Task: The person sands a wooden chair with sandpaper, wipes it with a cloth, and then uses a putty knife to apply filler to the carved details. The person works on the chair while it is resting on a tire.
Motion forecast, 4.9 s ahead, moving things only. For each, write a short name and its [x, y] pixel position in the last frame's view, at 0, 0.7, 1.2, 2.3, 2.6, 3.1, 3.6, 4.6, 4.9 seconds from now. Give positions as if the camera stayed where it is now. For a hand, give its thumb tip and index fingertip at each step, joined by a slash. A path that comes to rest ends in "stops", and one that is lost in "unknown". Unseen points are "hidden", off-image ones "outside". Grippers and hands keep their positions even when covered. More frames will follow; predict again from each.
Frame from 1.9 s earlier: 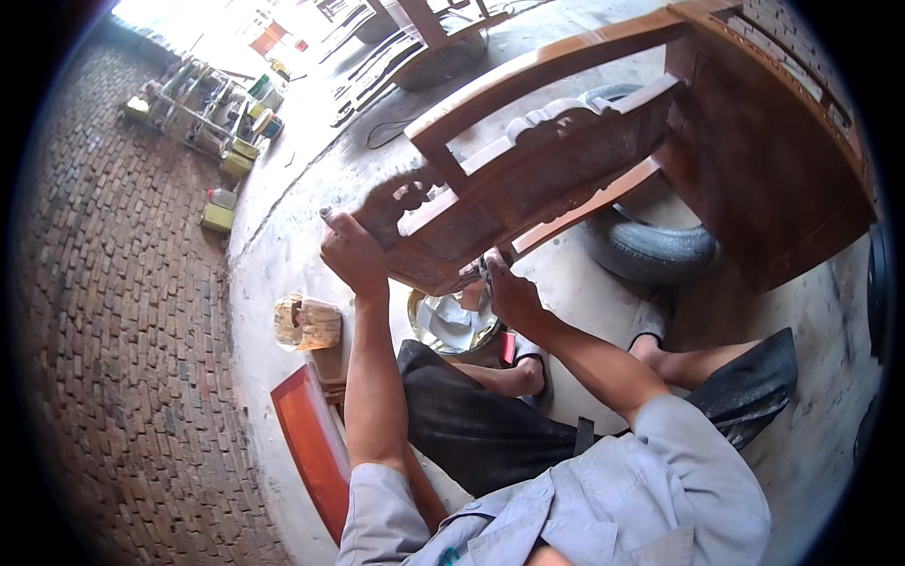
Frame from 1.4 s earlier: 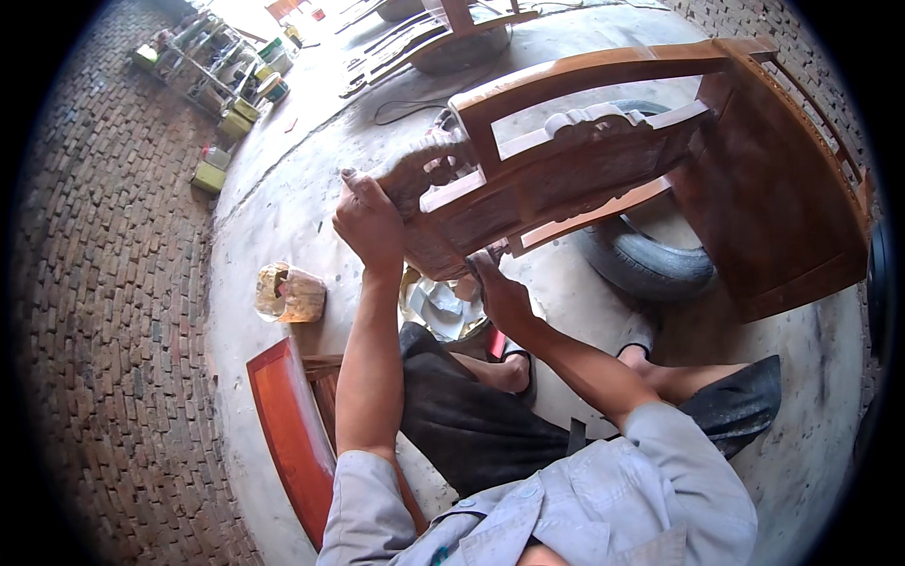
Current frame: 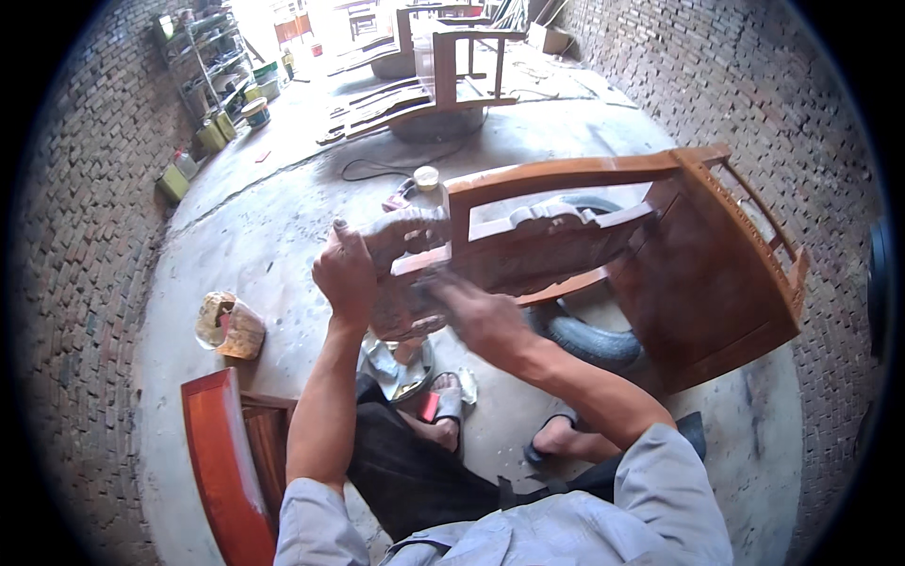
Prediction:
gray wadded cloth: [428, 290] [492, 229] [544, 220] [588, 213] [584, 217] [637, 207] [598, 218] [618, 231] [593, 237]
left hand: [343, 224]/[355, 240] [350, 221]/[363, 242] [344, 220]/[357, 243] [334, 225]/[345, 249] [331, 225]/[341, 249] [323, 223]/[332, 248] stops
right hand: [466, 310]/[436, 284] [511, 257]/[494, 233] [574, 242]/[558, 220] [594, 231]/[582, 211] [598, 237]/[590, 216] [637, 230]/[627, 207] [636, 227]/[629, 206] [621, 230]/[614, 208] [597, 233]/[592, 214]

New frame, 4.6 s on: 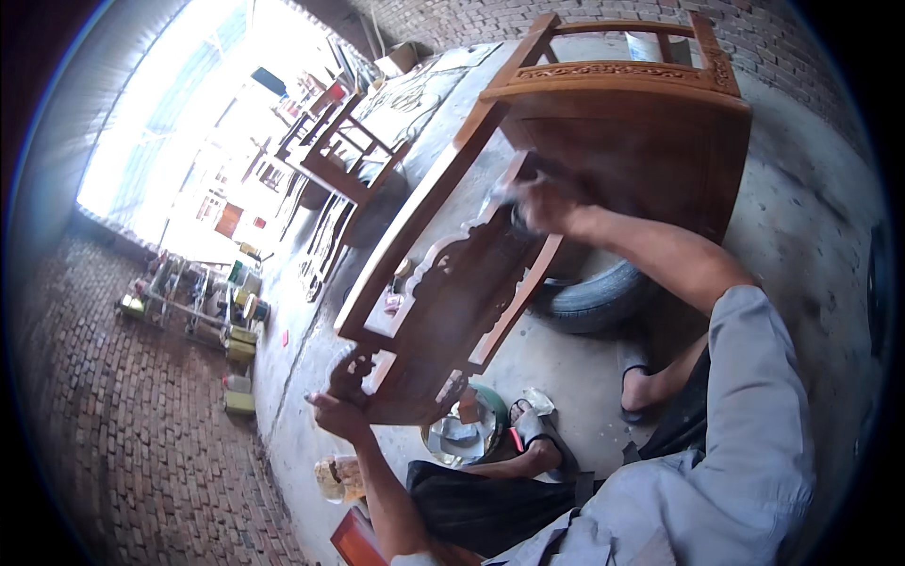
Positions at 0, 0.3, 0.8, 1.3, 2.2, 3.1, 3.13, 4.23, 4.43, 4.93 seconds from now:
gray wadded cloth: [512, 205] [496, 234] [445, 244] [453, 254] [442, 274] [624, 394] [616, 385] [546, 413] [560, 394] [561, 379]
crumpled yellow sandpaper sheet: hidden hidden hidden hidden hidden [485, 491] [485, 491] [491, 496] [476, 501] [430, 461]
red sandpaper piece: [516, 440] [516, 440] [516, 440] [516, 440] [516, 440] [516, 440] [516, 440] [516, 440] [522, 420] [522, 423]
left hand: [309, 392]/[332, 394] [310, 399]/[331, 399] [313, 391]/[339, 395] [314, 390]/[340, 394] [326, 379]/[344, 381] [532, 497]/[520, 501] [533, 493]/[516, 499] [522, 460]/[515, 464] [495, 478]/[487, 480] [462, 434]/[452, 431]
right hand: [513, 203]/[491, 193] [492, 230]/[476, 218] [454, 261]/[432, 263] [461, 257]/[434, 248] [447, 292]/[412, 293] [606, 399]/[604, 395] [597, 396]/[596, 391] [526, 412]/[536, 406] [546, 395]/[557, 384] [548, 374]/[553, 367]

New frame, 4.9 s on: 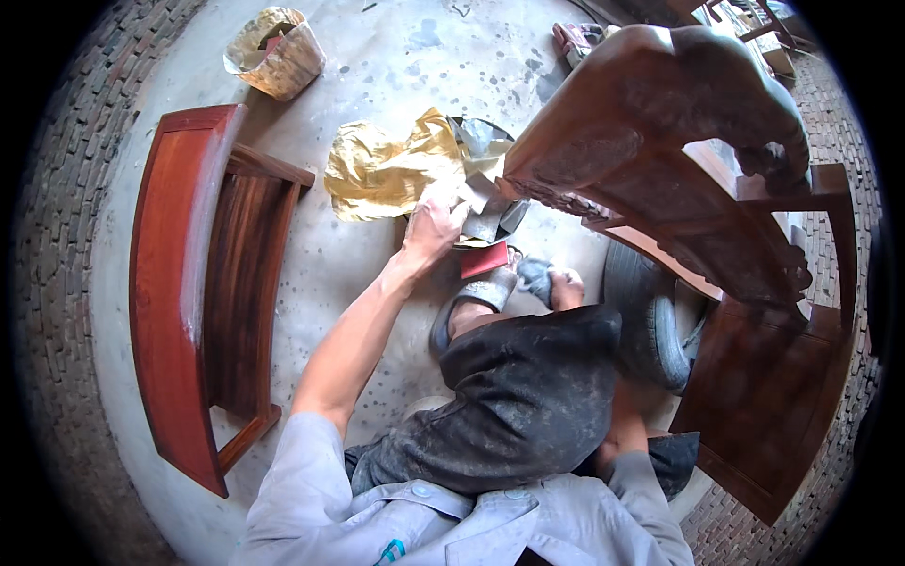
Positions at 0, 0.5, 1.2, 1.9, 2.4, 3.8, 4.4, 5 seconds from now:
gray wadded cloth: [534, 276] [511, 267] [502, 220] [481, 204] outside stops
crumpled yellow sandpaper sheet: [393, 170] [411, 163] [438, 158] [414, 166] [408, 188] [241, 59] [253, 61] outside
green bucket of sandpaper scraps: [484, 184] [484, 184] [484, 184] [484, 184] [464, 192] [330, 11] [337, 18] outside
red sandpaper piece: [484, 260] [488, 261] [466, 198] outside stops
small white paint-stained bucket: hidden hidden hidden hidden [452, 421] [427, 195] [535, 138] [601, 164]
left hand: [463, 203]/[457, 182] [368, 187]/[347, 200] [426, 208]/[399, 173] [415, 192]/[382, 174] [417, 209]/[410, 210] [245, 83]/[251, 90] [264, 81]/[270, 87] outside
right hand: [548, 269]/[552, 268] [516, 259]/[528, 254] [510, 207]/[501, 208] [485, 224]/[503, 224] [460, 467]/[462, 429] [431, 244]/[434, 241] [545, 175]/[543, 175] [608, 210]/[614, 211]

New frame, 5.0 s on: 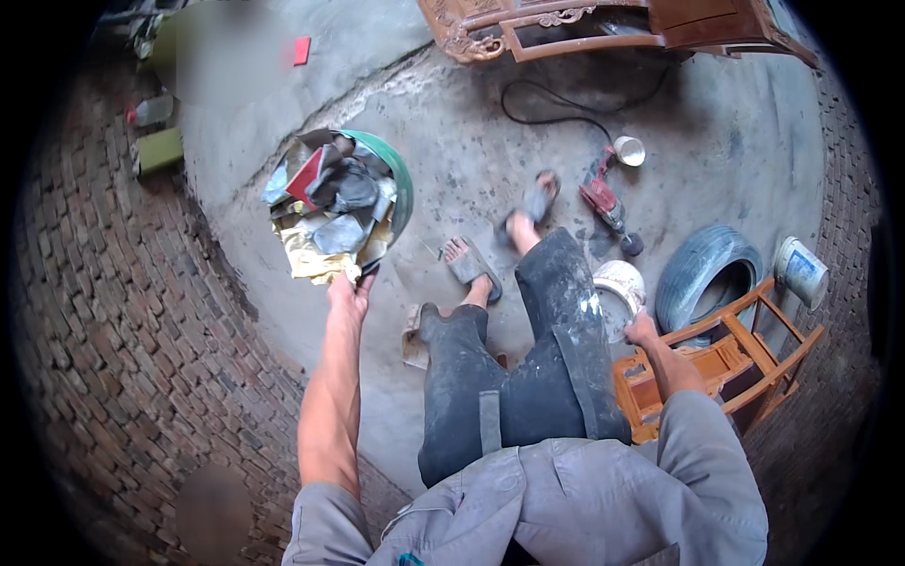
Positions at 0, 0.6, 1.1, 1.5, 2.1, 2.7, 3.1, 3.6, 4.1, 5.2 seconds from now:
crumpled yellow sandpaper sheet: [314, 252] [261, 113] [290, 58] [299, 39] [275, 4] outside outside outside outside outside
green bucket of sandpaper scraps: [341, 202] [310, 47] [343, 20] [344, 9] [349, 0] stops
small white paint-stained bucket: [617, 294] [539, 216] [455, 148] [436, 125] stops
left hand: [347, 265]/[351, 259] [285, 120]/[293, 118] [303, 69]/[308, 72] [314, 50]/[316, 57] [287, 17]/[281, 19] outside outside outside outside outside
right hand: [627, 328]/[634, 313] [546, 290]/[553, 271] [466, 249]/[478, 229] [492, 231]/[492, 225] [583, 123]/[591, 124] outside outside outside outside outside

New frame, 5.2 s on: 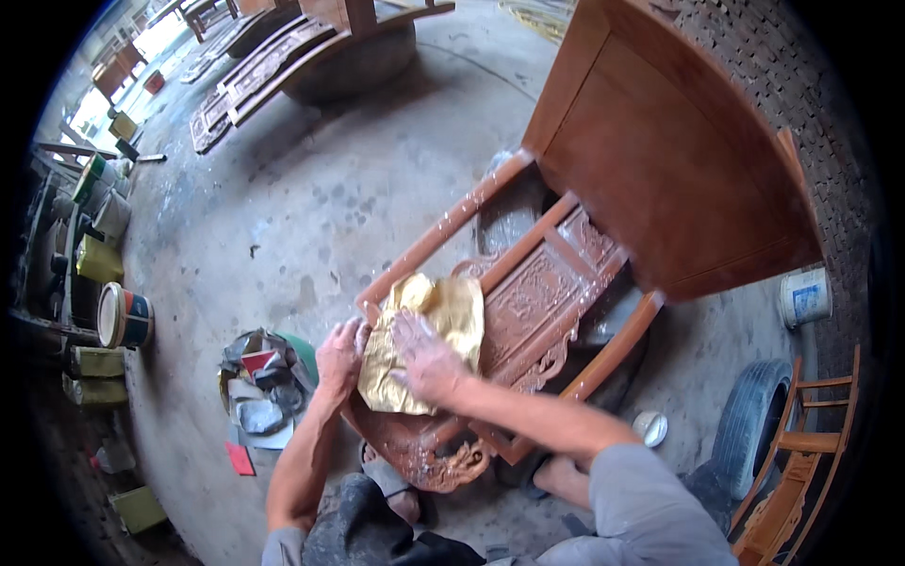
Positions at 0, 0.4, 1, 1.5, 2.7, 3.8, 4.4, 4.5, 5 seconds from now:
crumpled yellow sandpaper sheet: [421, 344] [430, 342] [427, 295] [504, 180] [418, 223] [354, 367] [487, 238] [500, 225] [568, 233]
left hand: [361, 327]/[354, 320] [344, 353]/[335, 343] [342, 355]/[331, 343] [346, 356]/[335, 344] [332, 359]/[329, 353] [327, 373]/[340, 358] [320, 379]/[337, 367] stops
right hand: [421, 335]/[416, 305] [422, 347]/[414, 310] [413, 301]/[415, 252] [488, 180]/[511, 149] [401, 233]/[397, 220] [339, 387]/[334, 343] [463, 253]/[473, 211] [473, 246]/[489, 202] [546, 239]/[577, 206]

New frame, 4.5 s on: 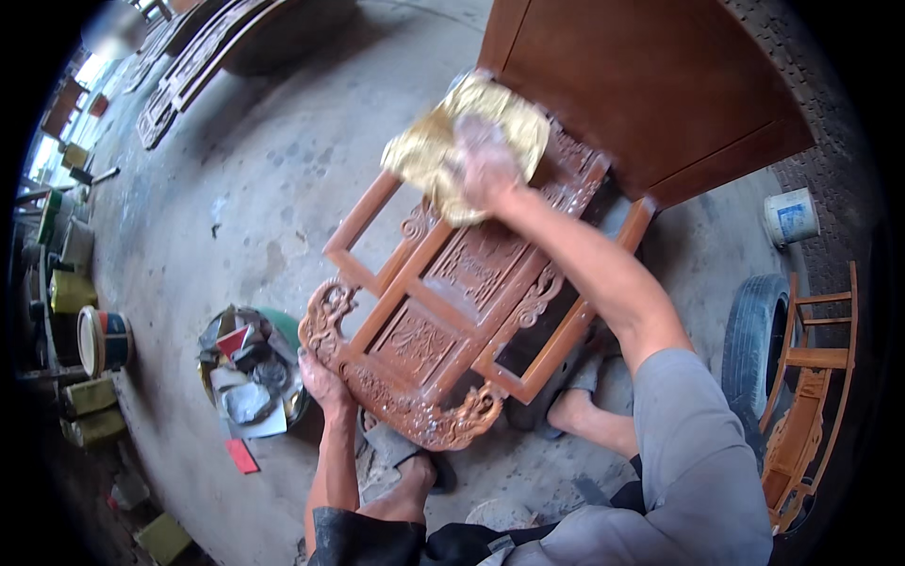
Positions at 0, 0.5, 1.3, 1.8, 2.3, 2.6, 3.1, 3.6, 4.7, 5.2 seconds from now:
crumpled yellow sandpaper sheet: [467, 149] [541, 150] [520, 162] [536, 263] [497, 292] [483, 315] [548, 214] [492, 281] [482, 325] [428, 347]
right hand: [441, 174]/[451, 127] [518, 158]/[546, 122] [521, 192]/[530, 143] [532, 281]/[532, 233] [479, 285]/[460, 250] [470, 303]/[460, 253] [501, 247]/[502, 206] [485, 280]/[484, 250] [471, 351]/[465, 303] [441, 389]/[418, 347]

